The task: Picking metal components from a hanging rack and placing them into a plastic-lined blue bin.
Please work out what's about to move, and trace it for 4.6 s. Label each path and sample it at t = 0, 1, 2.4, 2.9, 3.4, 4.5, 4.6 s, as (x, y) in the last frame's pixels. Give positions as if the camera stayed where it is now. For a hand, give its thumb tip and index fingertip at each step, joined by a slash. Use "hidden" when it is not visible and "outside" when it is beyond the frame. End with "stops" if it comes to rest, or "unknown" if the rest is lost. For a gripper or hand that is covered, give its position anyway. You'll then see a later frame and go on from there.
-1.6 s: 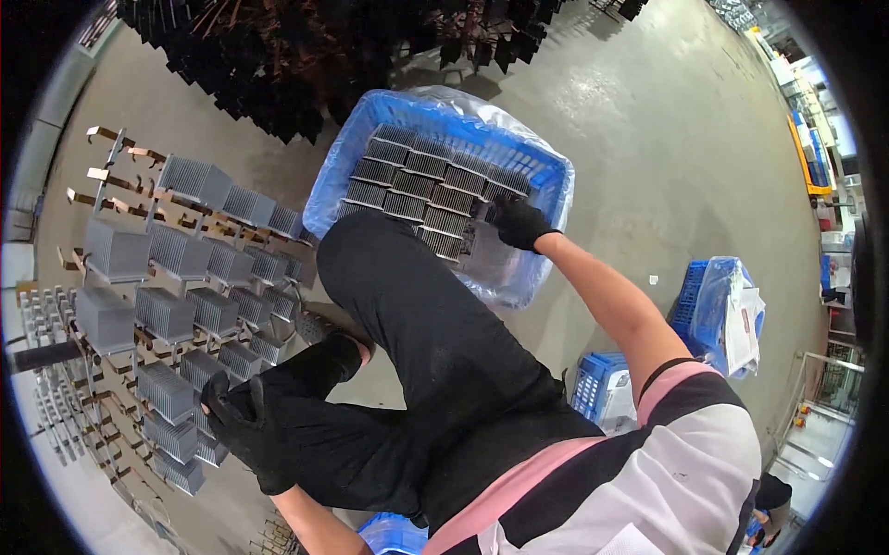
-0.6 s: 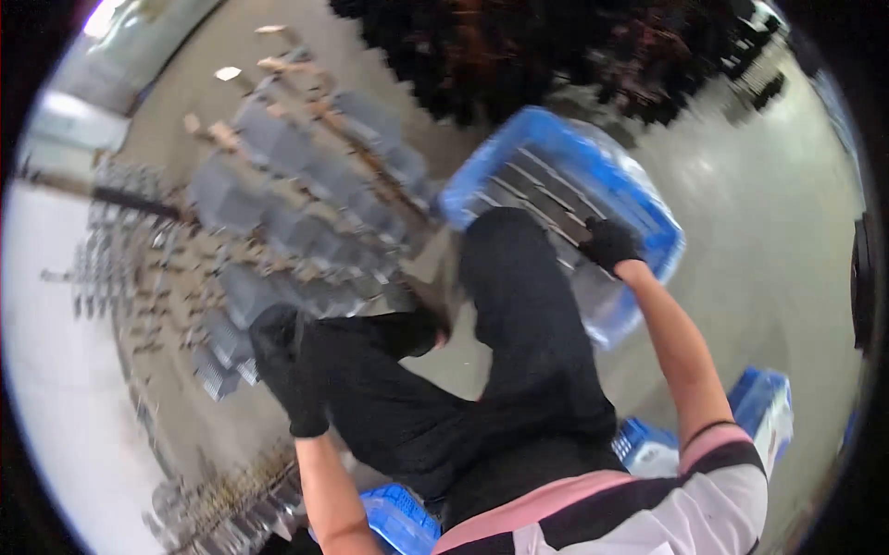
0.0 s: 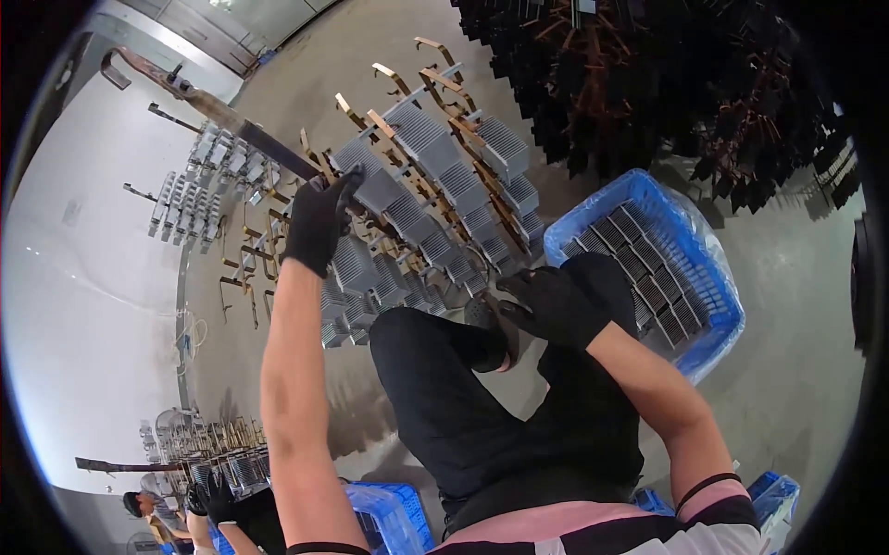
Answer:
gray finned metal heat sink: (367, 175) (389, 201) (655, 335) hidden hidden hidden hidden
gray finned metal heat sink: (299, 320) (299, 320) (299, 320) (299, 317) (300, 314) (306, 355) (303, 364)
left hand: (356, 175)/(350, 191) (379, 221)/(365, 202) (475, 314)/(451, 290) (401, 323)/(377, 311) (285, 327)/(281, 337) (300, 368)/(298, 355) (310, 383)/(299, 370)
right hand: (509, 306)/(503, 282) (514, 303)/(512, 270) (656, 335)/(660, 326) (646, 336)/(646, 326) (653, 242)/(656, 228) (581, 271)/(577, 236) (561, 303)/(557, 261)

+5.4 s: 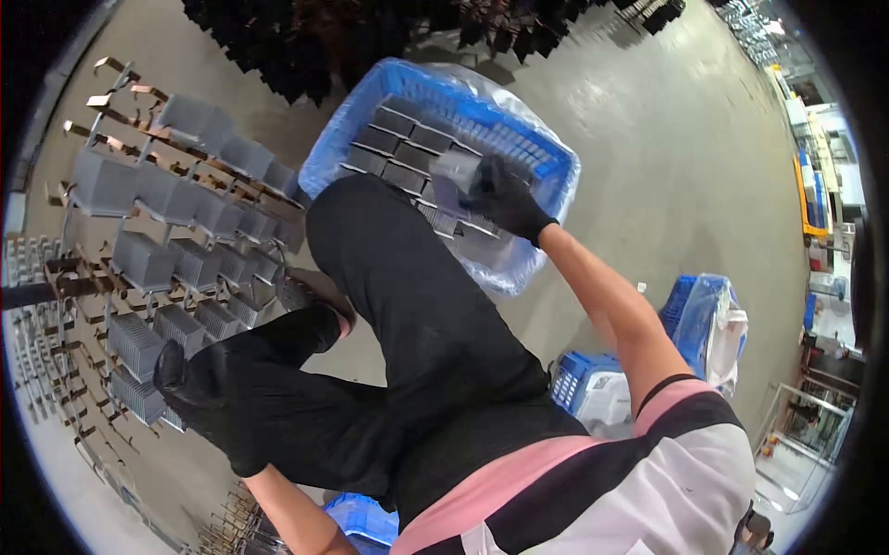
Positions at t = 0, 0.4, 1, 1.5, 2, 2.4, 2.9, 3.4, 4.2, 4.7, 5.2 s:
gray finned metal heat sink: (457, 182) (471, 238) (474, 238) (493, 246) (493, 246) (493, 246) (493, 246) (493, 246) (493, 246) hidden hidden
newspaper sheet: hidden hidden hidden (642, 408) (642, 408) (642, 408) (637, 401) (636, 399) (723, 292) (515, 127) (462, 123)
left hand: (220, 349)/(175, 343) (214, 339)/(182, 337) (214, 339)/(183, 341) (237, 353)/(214, 328) (294, 268)/(289, 243) (259, 254)/(262, 235) (241, 234)/(247, 222) (245, 221)/(254, 215) (299, 202)/(303, 173) (352, 178)/(351, 146) (422, 153)/(436, 117)
right hand: (469, 201)/(482, 172) (475, 248)/(468, 222) (480, 250)/(476, 239) (516, 254)/(522, 235) (615, 355)/(617, 354) (597, 382)/(605, 381) (630, 378)/(615, 374) (627, 368)/(619, 375) (674, 252)/(683, 230) (432, 203)/(424, 198) (433, 240)/(416, 228)

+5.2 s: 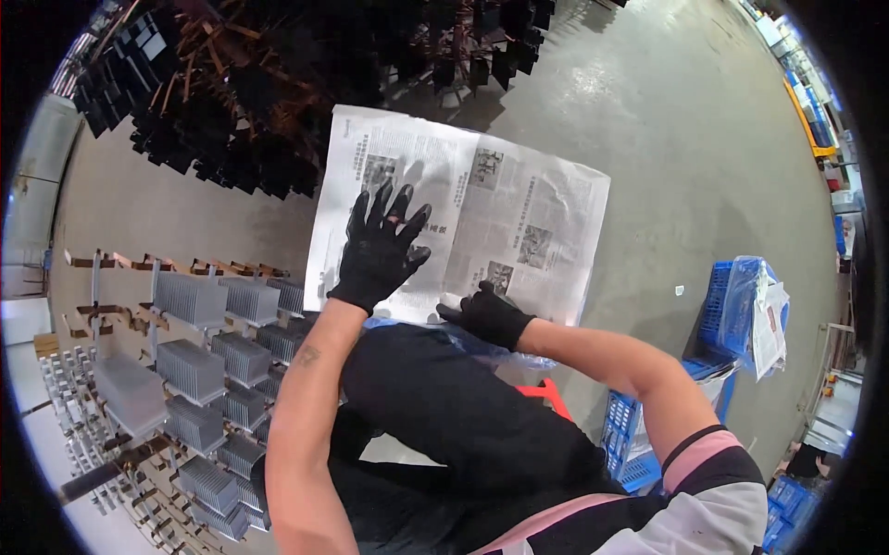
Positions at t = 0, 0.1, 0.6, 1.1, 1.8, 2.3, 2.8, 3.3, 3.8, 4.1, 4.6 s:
newspaper sheet: (458, 222) (460, 223) (461, 237) (462, 238) (456, 244) (446, 246) (450, 245) (451, 249) (451, 249) (445, 245) (454, 244)
left hand: (426, 249)/(429, 206) (426, 250)/(431, 210) (419, 279)/(421, 233) (414, 290)/(420, 236) (419, 229)/(423, 182) (409, 235)/(418, 190) (385, 298)/(411, 249) (388, 273)/(415, 246) (389, 268)/(407, 251) (397, 237)/(414, 214) (396, 240)/(416, 215)
right hand: (461, 318)/(442, 309) (466, 322)/(445, 312) (486, 327)/(466, 317) (487, 237)/(484, 205) unknown

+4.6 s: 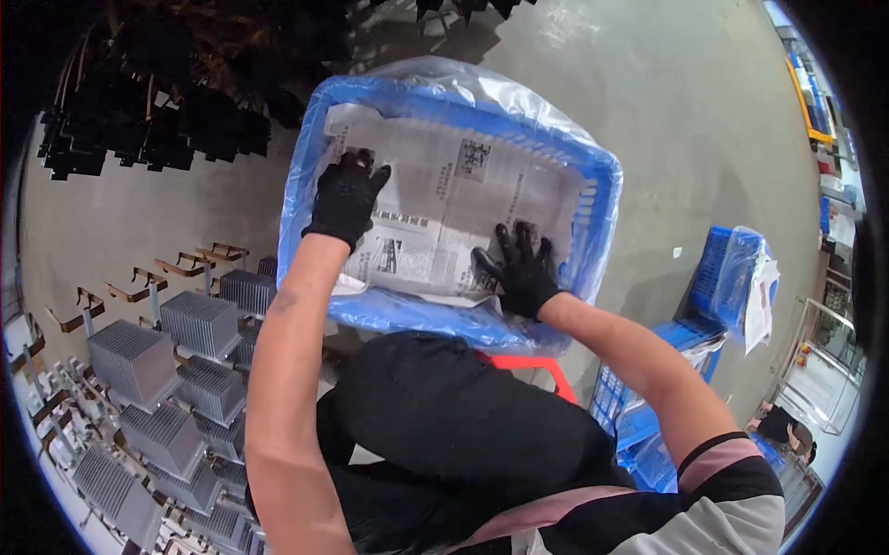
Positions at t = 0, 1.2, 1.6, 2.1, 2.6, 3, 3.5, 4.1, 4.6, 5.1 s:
newspaper sheet: (442, 212) (405, 284) stops
gray finned metal heat sink: hidden (234, 545) (234, 545) (224, 528) outside outside (386, 155) (351, 124) (350, 113) hidden
left hand: (364, 202)/(387, 169) (276, 531)/(274, 541) (242, 544)/(250, 542) (230, 515)/(236, 524) outside/(269, 554) outside (307, 517)/(262, 531) (298, 491)/(268, 495) (303, 495)/(274, 500) (251, 531)/(241, 525)
right hand: (500, 294)/(479, 253) (460, 236)/(445, 206) (423, 225)/(397, 206) (470, 231)/(449, 213) (501, 222)/(490, 186) outside (398, 180)/(394, 119) (363, 130)/(346, 107) (368, 115)/(350, 93) (207, 316)/(151, 281)

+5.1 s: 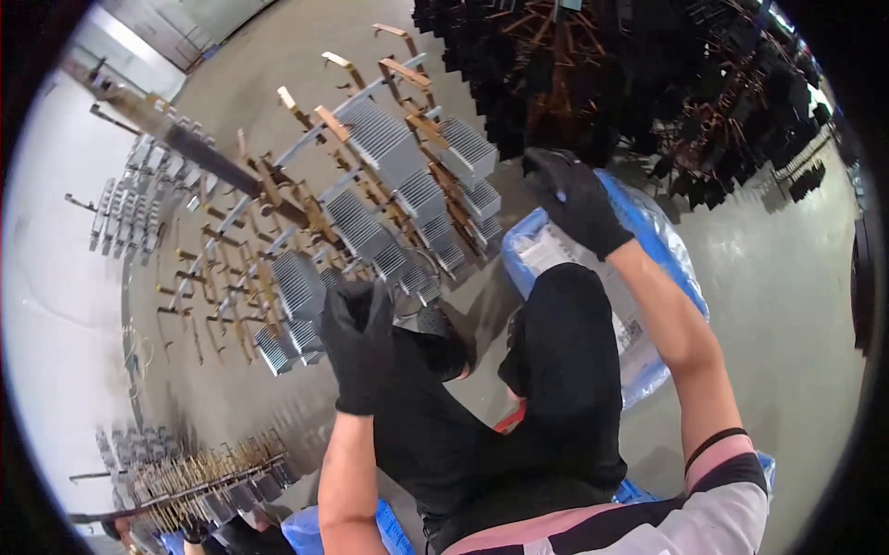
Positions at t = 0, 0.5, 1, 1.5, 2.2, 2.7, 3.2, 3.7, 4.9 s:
gray finned metal heat sink: (381, 140) (381, 136) (408, 135) (615, 225) (595, 216) hidden hidden hidden (585, 214)
gray finned metal heat sink: (300, 284) (300, 284) (300, 284) (300, 284) (300, 284) (300, 284) (301, 284) (319, 270) (574, 232)
left hand: (388, 292)/(372, 287) (367, 125)/(353, 145) (382, 191)/(381, 174) (359, 322)/(346, 313) (370, 316)/(353, 306) (298, 344)/(290, 347) (302, 283)/(293, 295) (320, 281)/(305, 272) (417, 309)/(392, 276)
right hand: (537, 189)/(538, 151) (379, 177)/(383, 127) (426, 166)/(452, 107) (613, 246)/(628, 217) (589, 239)/(595, 209) (505, 217)/(495, 186) (471, 279)/(459, 262) (473, 280)/(466, 260) (574, 247)/(586, 219)

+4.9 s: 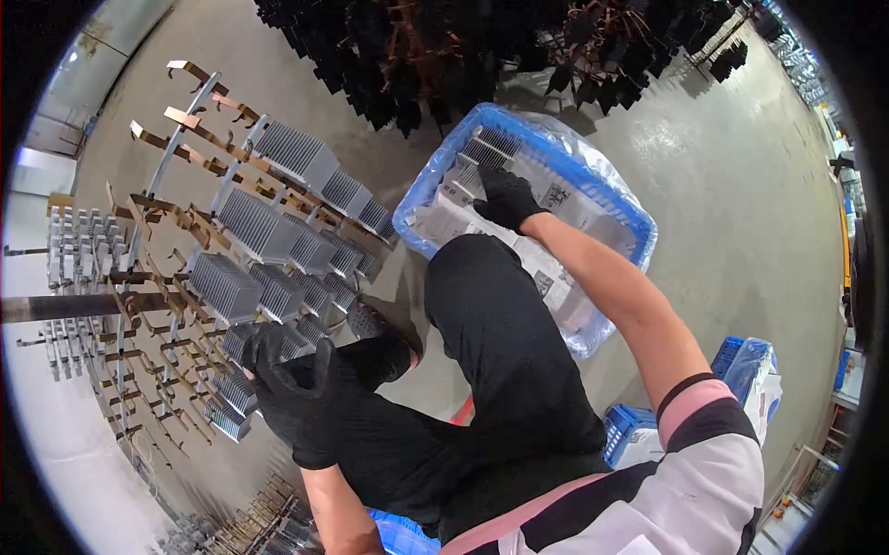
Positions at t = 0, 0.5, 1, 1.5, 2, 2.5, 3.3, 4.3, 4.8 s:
gray finned metal heat sink: (224, 287) (224, 287) (224, 287) (224, 287) (224, 287) (234, 256) (331, 281) (462, 193) (458, 190)
left hand: (315, 349)/(272, 331) (322, 340)/(278, 324) (320, 342)/(283, 325) (322, 341)/(286, 325) (227, 310)/(225, 322) (250, 271)/(233, 281) (336, 333)/(299, 310) (342, 333)/(336, 320) (346, 331)/(339, 317)
right hand: (478, 199)/(482, 163) (473, 189)/(463, 164) (471, 190)/(459, 174) (465, 179)/(460, 168) (444, 162)/(433, 138) (357, 278)/(338, 258) (340, 342)/(344, 248) (471, 216)/(465, 179) (459, 208)/(448, 181)

